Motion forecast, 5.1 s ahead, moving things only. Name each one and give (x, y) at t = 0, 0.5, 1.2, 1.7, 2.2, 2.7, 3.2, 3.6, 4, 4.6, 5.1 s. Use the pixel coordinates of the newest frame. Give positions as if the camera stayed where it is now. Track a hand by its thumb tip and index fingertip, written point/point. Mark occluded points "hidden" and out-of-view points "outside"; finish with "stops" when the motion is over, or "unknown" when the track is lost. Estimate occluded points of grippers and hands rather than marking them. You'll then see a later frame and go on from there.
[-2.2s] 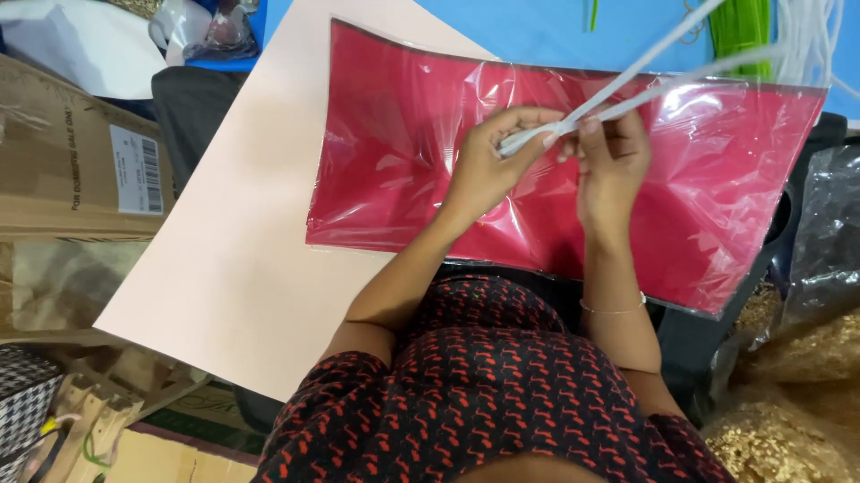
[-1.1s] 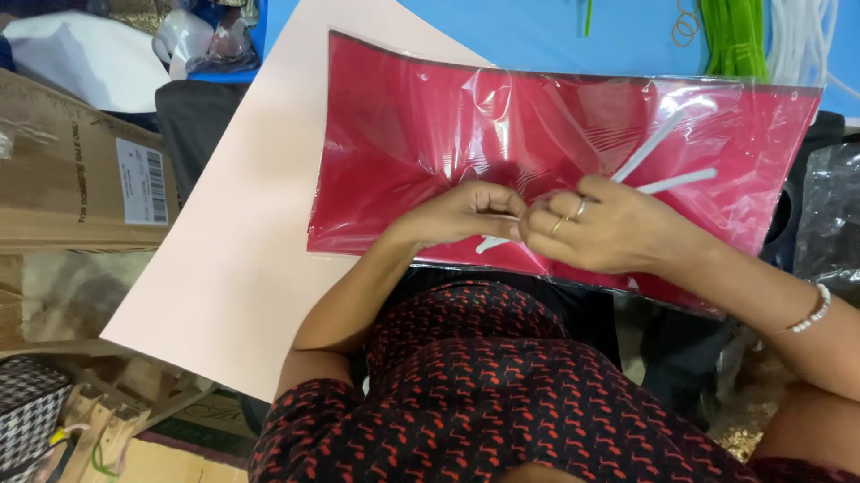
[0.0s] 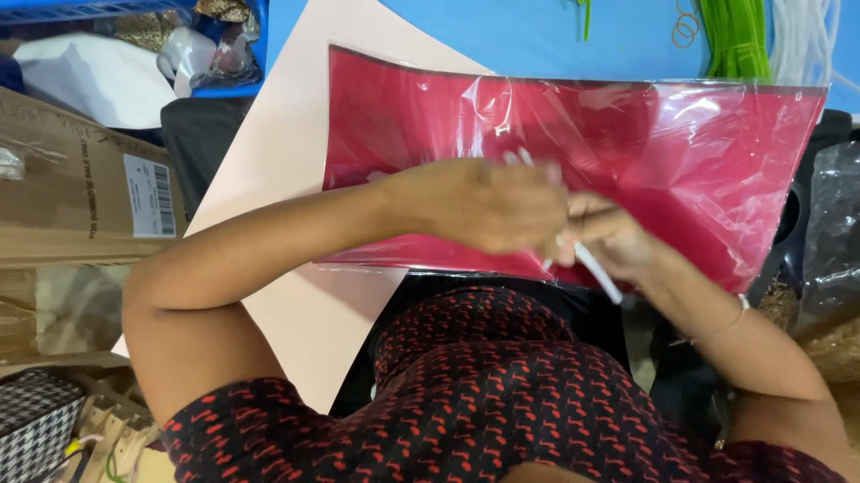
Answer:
white pipe cleaner bundle: (559, 228) (524, 153) (509, 210) (548, 154) (552, 172) (625, 71) (611, 105) (592, 125) (556, 183) (559, 186) (575, 169)
left hand: (559, 209)/(528, 223) (524, 153)/(523, 163) (515, 209)/(513, 215) (549, 152)/(536, 146) (554, 143)/(534, 153) (614, 111)/(598, 22) (573, 156)/(584, 110) (565, 168)/(579, 125) (540, 201)/(543, 189) (535, 206)/(544, 193) (542, 138)/(542, 126)
right hand: (566, 225)/(550, 229) (536, 193)/(560, 185) (525, 203)/(537, 204) (564, 147)/(558, 156) (552, 176)/(533, 155) (622, 86)/(615, 89) (614, 114)/(602, 117) (593, 135)/(583, 137) (558, 189)/(549, 197) (561, 191)/(552, 195) (580, 169)/(576, 175)

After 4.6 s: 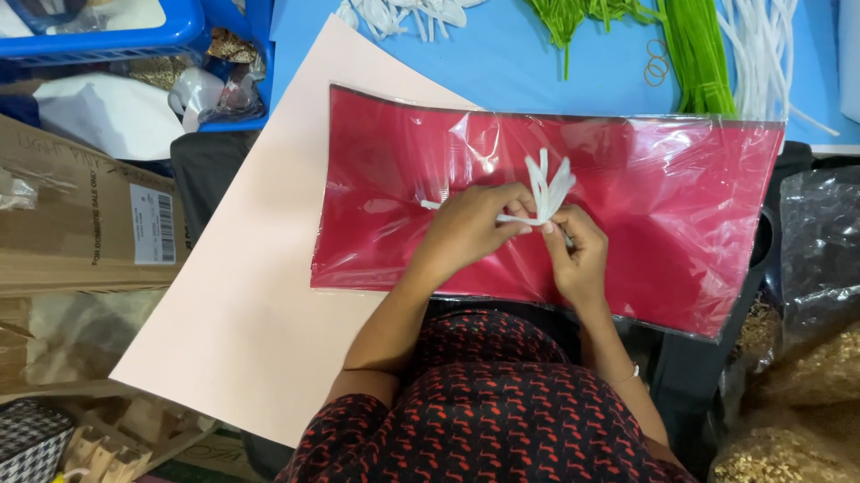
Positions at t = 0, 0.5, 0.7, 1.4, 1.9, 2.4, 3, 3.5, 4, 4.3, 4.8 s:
white pipe cleaner bundle: (544, 211) (558, 194) (570, 172) (611, 168) (592, 151) (605, 183) (601, 176) (606, 189) (614, 197) (614, 174) (618, 197)
left hand: (522, 230)/(530, 217) (525, 167)/(524, 156) (518, 125)/(500, 89) (571, 156)/(547, 76) (588, 160)/(597, 142) (597, 198)/(602, 163) (589, 187)/(592, 162) (592, 202)/(594, 177) (593, 206)/(603, 175) (591, 183)/(587, 172) (599, 202)/(605, 183)
right hand: (547, 216)/(539, 219) (563, 195)/(559, 200) (570, 186)/(567, 197) (610, 180)/(605, 195) (623, 175)/(626, 166) (635, 131)/(639, 116) (617, 143)/(612, 121) (644, 131)/(647, 127) (662, 149)/(667, 138) (660, 163)/(676, 138) (651, 172)/(650, 165)

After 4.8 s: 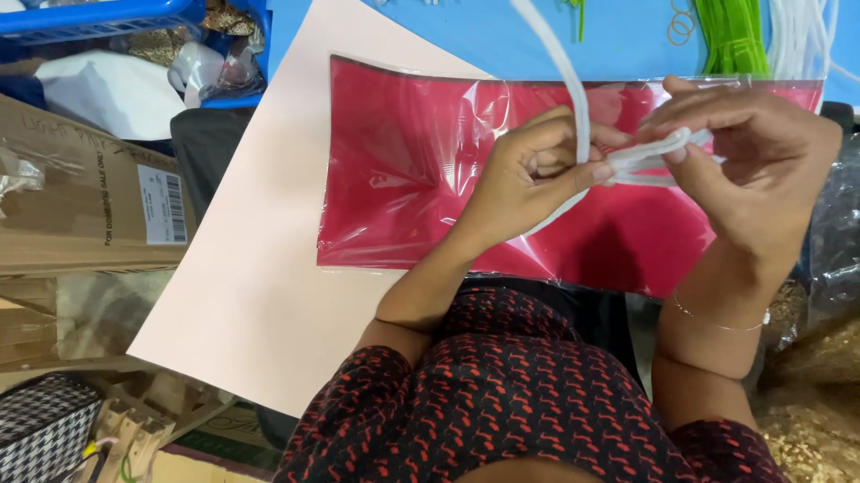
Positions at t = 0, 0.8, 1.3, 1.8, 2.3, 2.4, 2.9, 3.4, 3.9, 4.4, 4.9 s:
white pipe cleaner bundle: (629, 162) (612, 142) (644, 146) (665, 135) (639, 165) (634, 178) (620, 156) (615, 165) (638, 154) (621, 173) (630, 188)
left hand: (609, 168)/(615, 148) (618, 129)/(632, 101) (638, 134)/(655, 113) (648, 154)/(643, 105) (619, 170)/(633, 151) (615, 180)/(627, 165) (603, 157)/(610, 140) (599, 166)/(607, 148) (594, 155)/(627, 148) (598, 173)/(619, 154) (609, 186)/(636, 163)
right hand: (666, 134)/(665, 126) (639, 105)/(642, 119) (673, 100)/(677, 118) (729, 79)/(752, 60) (715, 126)/(718, 123) (713, 145)/(715, 141) (694, 137)/(702, 114) (688, 132)/(696, 117) (707, 124)/(709, 145) (716, 133)/(691, 118) (709, 153)/(697, 147)

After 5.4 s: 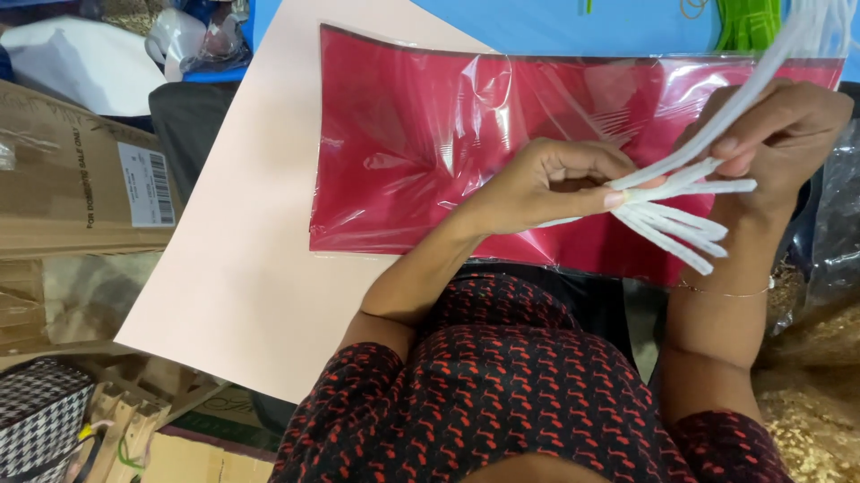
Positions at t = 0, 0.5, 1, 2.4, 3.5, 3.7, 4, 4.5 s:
white pipe cleaner bundle: (640, 201) (615, 102) (612, 113) (599, 121) (592, 117) (592, 121) (588, 121) (601, 139)
left hand: (618, 205)/(643, 183) (595, 121)/(601, 90) (586, 130)/(591, 111) (603, 129)/(594, 106) (600, 133)/(596, 110) (598, 136)/(591, 113) (593, 138)/(592, 112) (598, 149)/(601, 128)
right hand: (720, 159)/(715, 148) (619, 100)/(630, 85) (600, 107)/(620, 115) (611, 107)/(611, 104) (598, 96)/(626, 79) (581, 99)/(608, 76) (591, 102)/(605, 81) (621, 88)/(628, 90)

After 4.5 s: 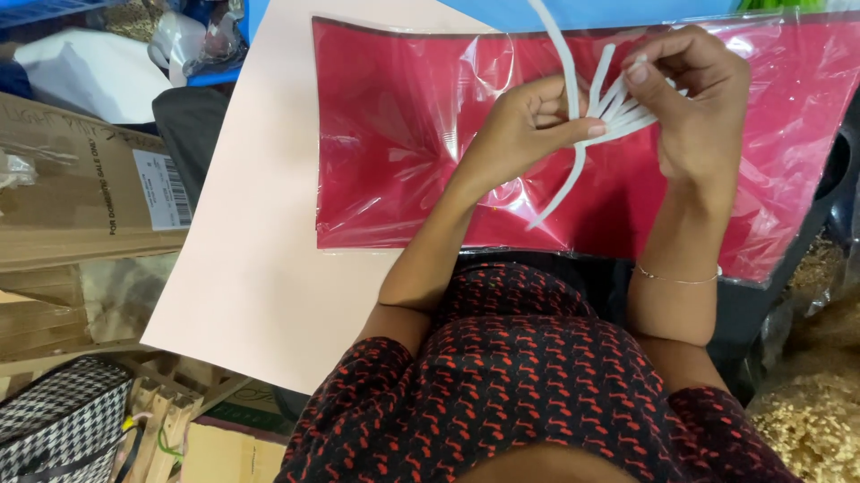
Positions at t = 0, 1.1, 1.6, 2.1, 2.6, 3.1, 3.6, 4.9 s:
white pipe cleaner bundle: (607, 118) (610, 90) (608, 96) (600, 96) (604, 108) (602, 101) (605, 98) (614, 121)
left hand: (604, 129)/(606, 106) (599, 101)/(605, 86) (609, 112)/(608, 81) (597, 97)/(600, 66) (600, 112)/(610, 83) (594, 104)/(602, 90) (602, 105)/(608, 87) (610, 138)/(609, 115)
right hand: (628, 61)/(636, 63) (650, 67)/(662, 52) (634, 64)/(644, 63) (632, 74)/(646, 51) (648, 68)/(665, 70) (642, 77)/(651, 71) (638, 74)/(645, 66) (678, 88)/(679, 107)

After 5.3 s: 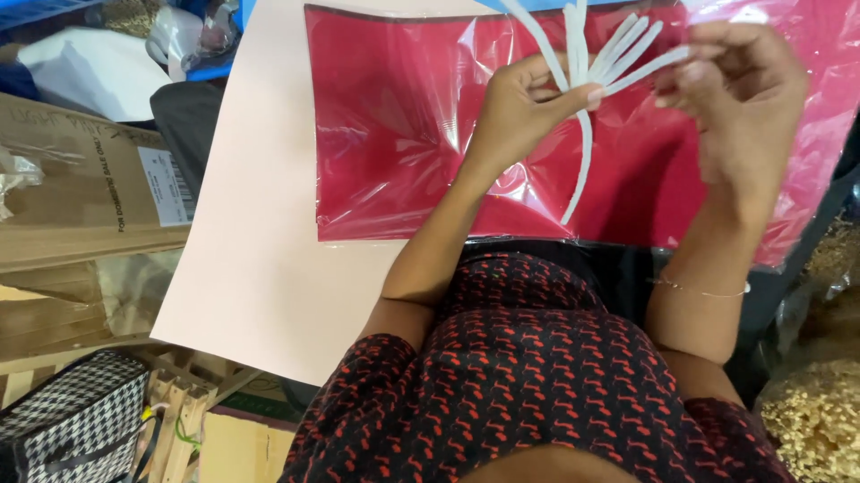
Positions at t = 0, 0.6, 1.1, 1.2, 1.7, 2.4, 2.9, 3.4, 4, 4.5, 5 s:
white pipe cleaner bundle: (602, 81) (616, 90) (622, 91) (616, 93) (615, 99) (612, 84) (616, 68) (607, 75) (592, 89) (580, 86) (573, 84)
left hand: (598, 96)/(596, 67) (614, 102)/(623, 90) (613, 104)/(629, 87) (611, 92)/(629, 69) (603, 86)/(610, 63) (605, 71)/(616, 38) (609, 89)/(618, 39) (614, 96)/(620, 89) (623, 75)/(622, 100) (606, 80)/(615, 86) (591, 92)/(586, 93)
right hand: (689, 53)/(694, 35) (660, 56)/(665, 54) (649, 55)/(654, 58) (652, 55)/(654, 60) (660, 47)/(667, 53) (657, 52)/(663, 54) (648, 28)/outside (617, 40)/(608, 20) (615, 37)/(610, 22) (601, 26)/(606, 19) (597, 37)/(606, 42)

